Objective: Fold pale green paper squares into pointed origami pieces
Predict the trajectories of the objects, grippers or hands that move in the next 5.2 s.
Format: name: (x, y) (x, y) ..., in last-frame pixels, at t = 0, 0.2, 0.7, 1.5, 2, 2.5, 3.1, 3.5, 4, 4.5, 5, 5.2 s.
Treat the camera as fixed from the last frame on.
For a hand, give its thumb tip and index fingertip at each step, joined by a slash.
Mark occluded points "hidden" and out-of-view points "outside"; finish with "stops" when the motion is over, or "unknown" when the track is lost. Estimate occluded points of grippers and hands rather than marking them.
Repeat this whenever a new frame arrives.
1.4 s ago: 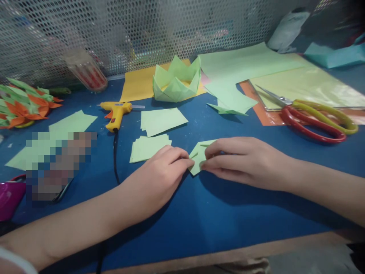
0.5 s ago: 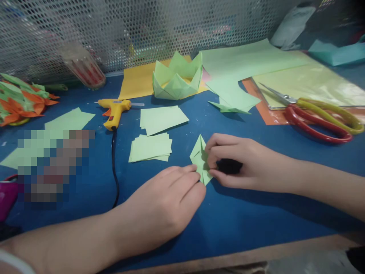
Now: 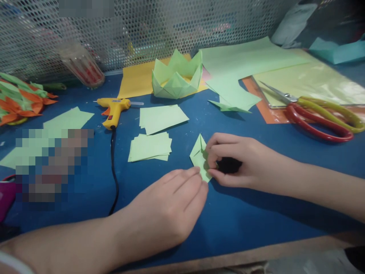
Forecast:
pale green folded origami piece: (201, 159) (201, 159) (204, 159) (206, 164) (205, 167) (205, 167) (207, 166) (211, 162) (209, 161) (208, 160) (210, 159) (212, 159)
left hand: (199, 199)/(208, 186) (199, 197)/(209, 183) (199, 199)/(207, 187) (203, 196)/(203, 191) (203, 196)/(205, 192) (204, 196)/(207, 189) (202, 198)/(206, 190) (199, 200)/(206, 195) (203, 203)/(212, 191) (205, 204)/(212, 194) (202, 205)/(211, 194) (202, 202)/(212, 195)
right hand: (213, 170)/(216, 173) (211, 169)/(209, 168) (223, 173)/(216, 172) (214, 179)/(207, 177) (210, 175)/(209, 179) (208, 176)/(212, 179) (209, 172)/(206, 167) (214, 173)/(214, 164) (214, 170)/(220, 169) (212, 165)/(222, 170) (214, 166)/(224, 159) (218, 162)/(232, 158)

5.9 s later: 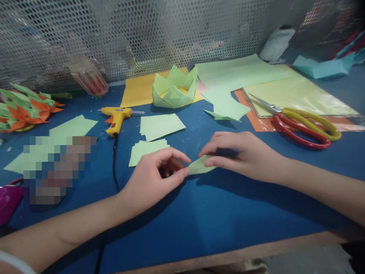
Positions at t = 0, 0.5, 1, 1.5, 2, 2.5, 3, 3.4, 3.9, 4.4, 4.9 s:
pale green folded origami piece: (200, 165) (196, 163) (194, 156) (198, 163) (192, 170) (191, 170) (192, 169) (193, 167) (191, 168) stops
left hand: (191, 172)/(190, 166) (188, 170)/(186, 169) (184, 164)/(180, 168) (181, 174)/(187, 169) (180, 201)/(190, 184) (183, 194)/(191, 181) (177, 174)/(183, 180) (174, 172)/(185, 176) (179, 170)/(177, 181) (166, 170)/(173, 180) (163, 171)/(171, 181)
right hand: (204, 164)/(200, 159) (205, 159)/(200, 156) (211, 151)/(207, 149) (214, 162)/(206, 166) (209, 181)/(199, 179) (208, 177)/(201, 178) (199, 177)/(198, 181) (197, 180)/(197, 181) (197, 172)/(196, 179) (197, 168)/(199, 177) (198, 171)/(203, 175)

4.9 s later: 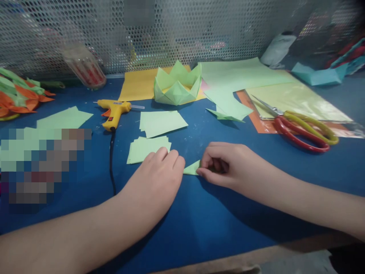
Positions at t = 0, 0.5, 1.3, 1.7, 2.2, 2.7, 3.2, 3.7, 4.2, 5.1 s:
pale green folded origami piece: (193, 169) (193, 168) (193, 167) (194, 166) (197, 166) (198, 167) (203, 167) (203, 165) (199, 167) (196, 166)
left hand: (166, 170)/(174, 180) (182, 185)/(189, 176) (179, 197)/(187, 176) (181, 196)/(186, 176) (175, 198)/(183, 177) (173, 189)/(179, 183) (188, 195)/(199, 177) (187, 199)/(199, 182) (184, 193)/(196, 177) (188, 196)/(198, 178)
right hand: (202, 170)/(208, 175) (201, 168)/(194, 173) (208, 171)/(195, 173) (216, 173)/(201, 176) (217, 174)/(206, 178) (221, 178)/(208, 180) (224, 180)/(221, 187) (214, 157)/(212, 157) (198, 161)/(196, 165) (195, 162)/(195, 165)

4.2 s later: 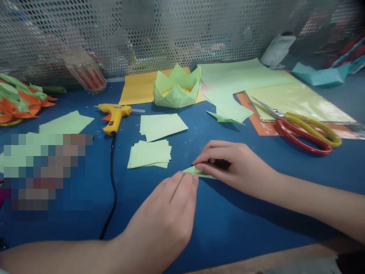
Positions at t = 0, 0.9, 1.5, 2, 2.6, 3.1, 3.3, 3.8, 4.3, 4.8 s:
pale green folded origami piece: (199, 172) (196, 171) (197, 171) (197, 170) (201, 172) (212, 173) (209, 172) (207, 178) (207, 180) (197, 176)
left hand: (184, 199)/(196, 182) (188, 202)/(199, 183) (172, 196)/(190, 175) (175, 191)/(189, 174) (178, 189)/(191, 176) (178, 183)/(191, 173) (185, 172)/(191, 173) (187, 168)/(191, 171) (191, 169)/(187, 175) (185, 173)/(179, 179)
right hand: (199, 165)/(196, 169) (195, 166)/(195, 170) (200, 167)/(200, 172) (202, 165)/(197, 172) (205, 164)/(200, 174) (212, 165)/(198, 168) (211, 164)/(199, 169) (202, 169)/(199, 172) (209, 174)/(197, 174) (208, 180)/(210, 182)

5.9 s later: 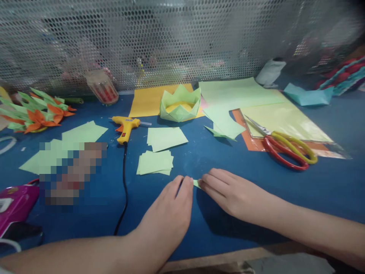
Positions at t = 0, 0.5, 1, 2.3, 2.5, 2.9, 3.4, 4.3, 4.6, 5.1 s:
pale green folded origami piece: (196, 183) (198, 183) (197, 184) (215, 132) (220, 129) stops
pale green paper sheet: (167, 138) (167, 138) (167, 138) (167, 138) (173, 134) (185, 126) (191, 166) (191, 160) (194, 160) (194, 162)
left hand: (177, 199)/(191, 182) (181, 205)/(193, 188) (182, 218)/(193, 187) (163, 138)/(162, 131) unknown
right hand: (207, 188)/(202, 186) (208, 201)/(202, 186) (208, 197)/(202, 184) (216, 133)/(213, 129) (222, 129)/(219, 127) (212, 134)/(214, 115) (208, 173)/(207, 174) (207, 158)/(204, 161) (211, 156)/(203, 158) (209, 159)/(206, 163)

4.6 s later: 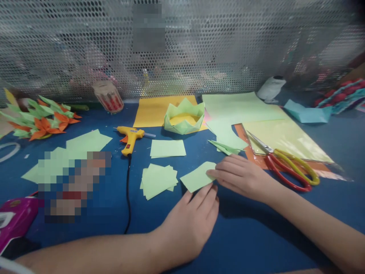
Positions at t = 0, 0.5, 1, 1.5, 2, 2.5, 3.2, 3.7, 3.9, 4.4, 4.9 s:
left hand: (211, 218)/(218, 199) (211, 218)/(218, 198) (212, 215)/(214, 192) (213, 211)/(207, 184) (212, 211)/(207, 183) (213, 213)/(202, 193) (211, 216)/(200, 195) (209, 219)/(197, 192) (199, 204)/(192, 202) (190, 190)/(192, 193) (200, 210)/(205, 198)
right hand: (217, 177)/(209, 178) (215, 178)/(211, 182) (209, 174)/(218, 182) (210, 172)/(218, 179) (210, 173)/(210, 169) (213, 175)/(209, 166) (212, 179)/(212, 169) (206, 178)/(207, 174) (209, 177)/(213, 179) (212, 177)/(206, 182) (204, 187)/(206, 193)

